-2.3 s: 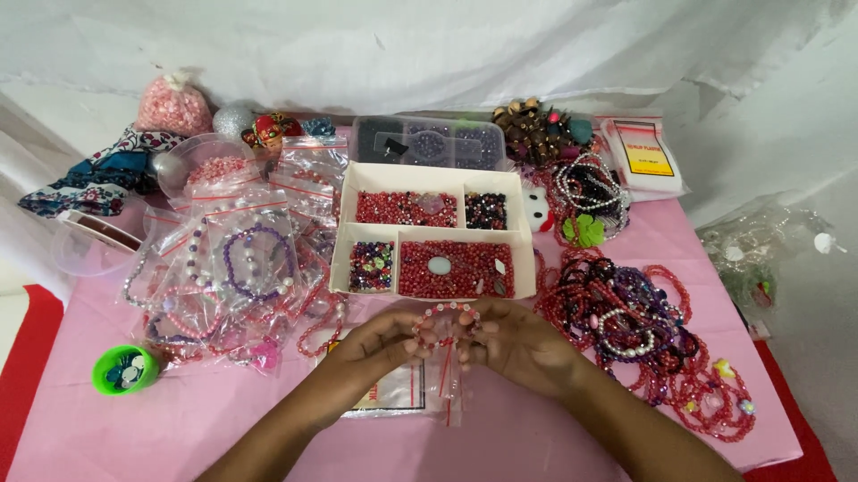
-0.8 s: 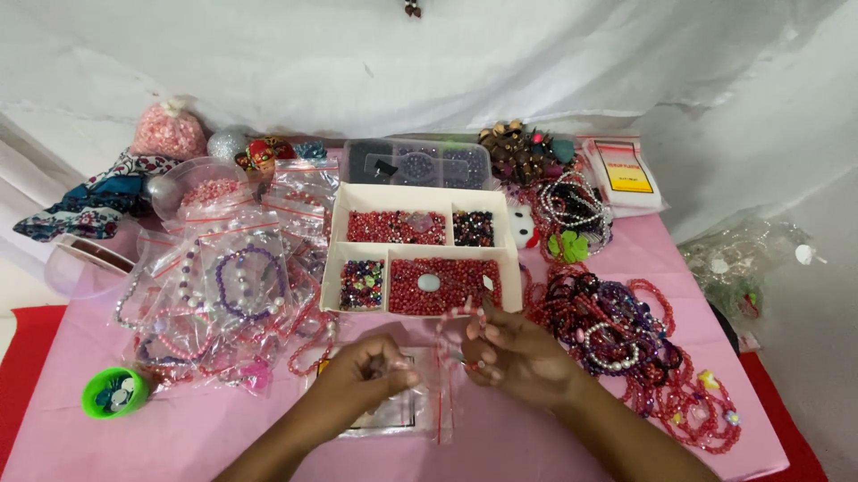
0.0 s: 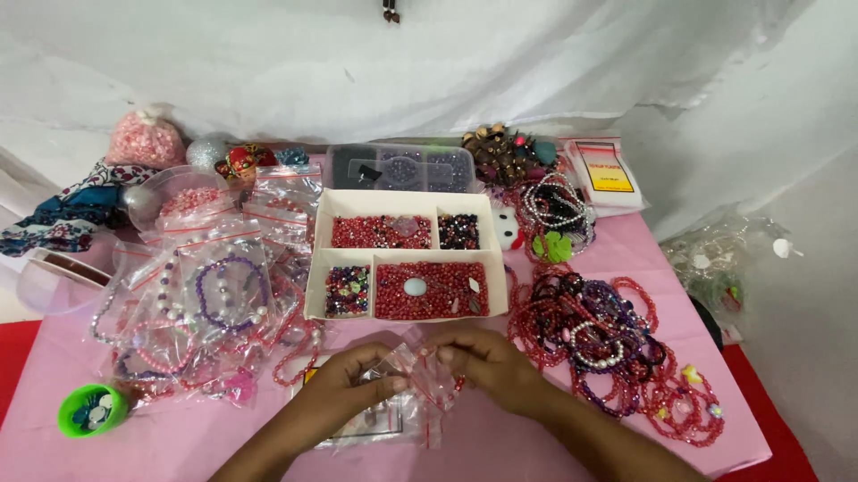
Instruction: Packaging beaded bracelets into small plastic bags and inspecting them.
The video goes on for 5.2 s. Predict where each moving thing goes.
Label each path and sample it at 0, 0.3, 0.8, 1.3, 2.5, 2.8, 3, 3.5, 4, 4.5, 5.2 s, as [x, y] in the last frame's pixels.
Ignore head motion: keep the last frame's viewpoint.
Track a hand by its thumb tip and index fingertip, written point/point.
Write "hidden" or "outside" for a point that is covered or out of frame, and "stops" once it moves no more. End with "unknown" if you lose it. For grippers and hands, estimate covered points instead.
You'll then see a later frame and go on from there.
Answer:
pink and red beaded bracelet: [442, 368] [432, 366] [416, 352] [423, 368] [433, 401] [427, 418] [422, 434] [434, 440] [392, 403] [367, 333] hidden
small clear zip bag: [418, 375] [419, 381] [411, 369] [418, 373] [429, 389] [425, 402] [420, 416] [433, 424] [396, 383] [377, 329] [217, 297]
left hand: [404, 381]/[406, 374] [408, 386]/[408, 382] [397, 365]/[404, 336] [396, 366]/[405, 354] [393, 361]/[393, 361] [398, 364]/[384, 377] [405, 377]/[397, 378] [414, 383]/[397, 388] [368, 341]/[363, 345] [343, 328]/[354, 303] [226, 269]/[206, 235]
right hand: [445, 355]/[427, 340] [440, 357]/[418, 340] [443, 351]/[429, 330] [436, 353]/[421, 341] [442, 353]/[441, 351] [434, 368]/[430, 346] [420, 382]/[414, 374] [420, 384]/[424, 388] [439, 353]/[445, 358] [453, 337]/[452, 342] [451, 337]/[449, 347]

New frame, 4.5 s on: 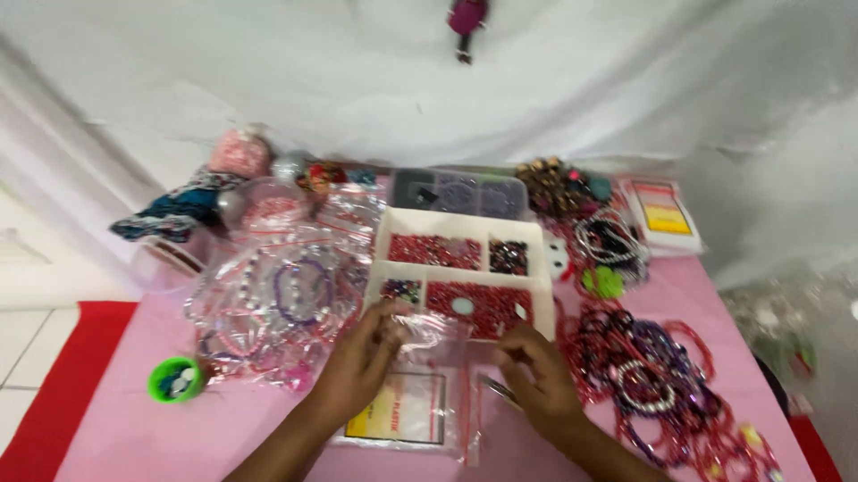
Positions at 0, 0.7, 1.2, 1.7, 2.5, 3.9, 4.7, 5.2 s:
pink and red beaded bracelet: [418, 343] hidden hidden hidden [327, 274] stops
small clear zip bag: [426, 340] [289, 294] [301, 321] [287, 325] [288, 411] [260, 339] [304, 293] [327, 269]
left hand: [397, 334]/[409, 312] [302, 270]/[288, 238] [346, 298]/[331, 265] [340, 289]/[323, 248] [464, 453]/[478, 356] [257, 334]/[261, 342] [419, 348]/[417, 314] [452, 460]/[460, 366]
right hand: [500, 356]/[499, 360] [497, 356]/[494, 367] [497, 360]/[491, 364] [486, 364]/[491, 376] [496, 349]/[493, 361] [486, 363]/[481, 374] [484, 364]/[476, 365] [478, 380]/[476, 367]

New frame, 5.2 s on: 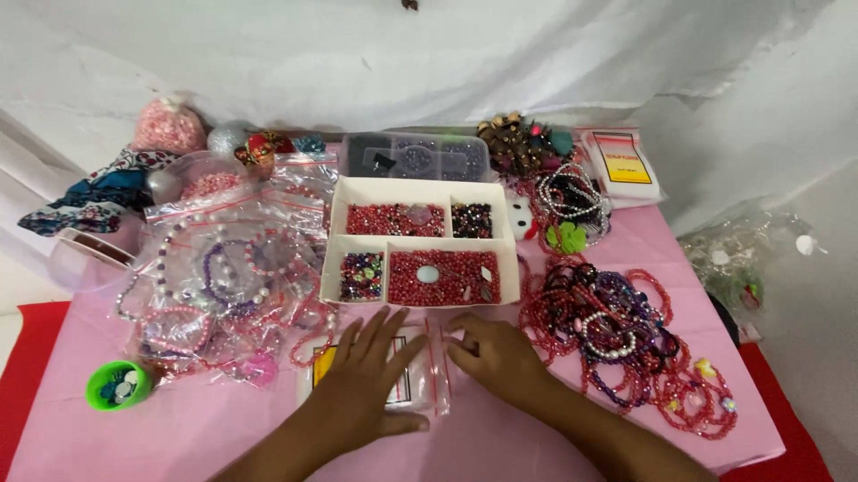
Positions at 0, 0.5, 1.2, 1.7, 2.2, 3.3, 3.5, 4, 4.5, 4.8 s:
small clear zip bag: hidden [451, 351] [444, 377] [440, 390] [427, 373] [434, 358] [431, 345] [427, 340] [429, 340] [419, 330]
left hand: [427, 428]/[427, 336] [426, 410]/[420, 321] [434, 405]/[427, 397] [432, 392]/[426, 390] [410, 358]/[408, 365] [402, 361]/[410, 306] [401, 355]/[406, 317] [398, 349]/[409, 341] [395, 344]/[402, 352] [379, 330]/[400, 323]
right hand: [448, 347]/[445, 335] [459, 325]/[460, 329] [449, 358]/[458, 364] [428, 381]/[437, 384] [445, 353]/[453, 357] [466, 381]/[441, 361] [469, 367]/[449, 347] [434, 373]/[451, 325] [452, 351]/[432, 334] [435, 370]/[449, 304]

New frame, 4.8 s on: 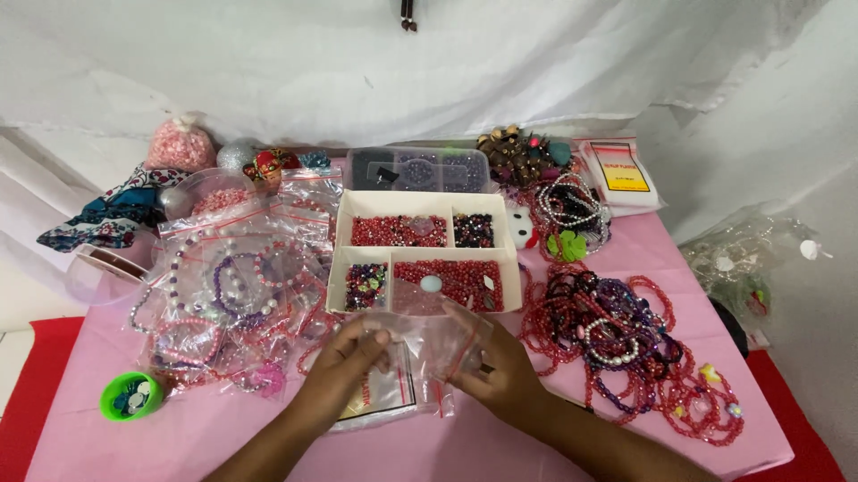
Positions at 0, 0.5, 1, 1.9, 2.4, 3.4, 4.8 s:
small clear zip bag: [422, 337] [424, 336] [424, 348] [424, 354] [430, 359] [431, 369] [433, 403]
white pearl bracelet: [611, 341] [611, 341] [611, 341] [647, 311] [660, 314] [663, 303] [433, 356]
bunch of purple and red bracelets: [618, 319] [618, 319] [618, 319] [642, 307] [651, 306] [614, 323] [614, 323]
left hand: [383, 337]/[403, 331] [363, 323]/[366, 340] [397, 373]/[407, 349] [404, 366]/[404, 354] [403, 375]/[410, 360] [405, 377]/[408, 361] [415, 369]/[421, 356]
right hand: [438, 376]/[450, 311] [437, 379]/[442, 314] [451, 371]/[445, 358] [648, 296]/[640, 266] [673, 286]/[656, 269] [677, 286]/[660, 280] [456, 342]/[435, 359]

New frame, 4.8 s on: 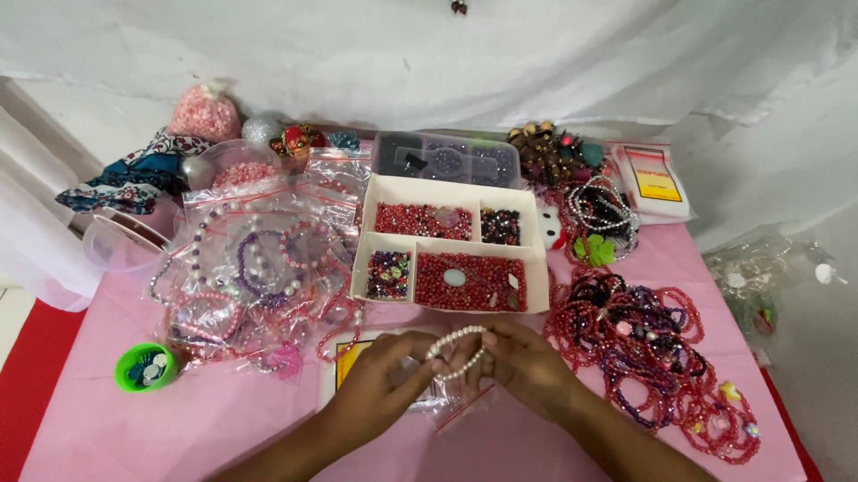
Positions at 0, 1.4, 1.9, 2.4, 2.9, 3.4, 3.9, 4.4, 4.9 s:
small clear zip bag: [449, 399] [449, 399] [448, 402] [419, 387] [420, 385] [424, 389] [424, 392] stops
white pearl bracelet: [457, 352] [454, 360] [473, 336] [490, 327] [484, 350] [489, 361] [487, 362] [460, 372] [453, 365]
left hand: [437, 364]/[443, 351] [433, 361]/[432, 342] [447, 405]/[455, 379] [435, 387]/[409, 382] [438, 386]/[427, 386] [436, 388]/[445, 389] [437, 389]/[449, 388] [438, 386]/[445, 384] [432, 377]/[436, 376]
right hand: [482, 340]/[459, 355] [478, 348]/[476, 357] [503, 328]/[490, 327] [528, 312]/[519, 319] [497, 348]/[493, 351] [511, 340]/[501, 353] [507, 338]/[497, 348] [480, 349]/[472, 356] [473, 354]/[467, 343]

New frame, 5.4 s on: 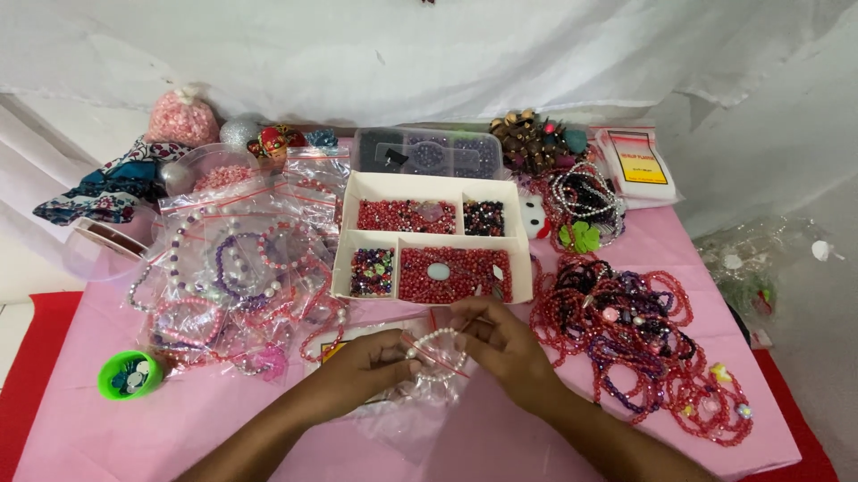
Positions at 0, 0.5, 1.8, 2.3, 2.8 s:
small clear zip bag: [418, 388] [415, 382] [429, 374] [445, 397] [444, 423]
white pearl bracelet: [437, 355] [428, 361] [431, 389] [446, 412] [444, 436]
left hand: [419, 367]/[416, 367] [415, 357]/[424, 347] [414, 351]/[425, 335] [414, 352]/[407, 359] [431, 375]/[420, 382]
right hand: [457, 341]/[452, 311] [451, 350]/[436, 342] [454, 348]/[450, 345] [452, 353]/[451, 339] [433, 376]/[430, 370]

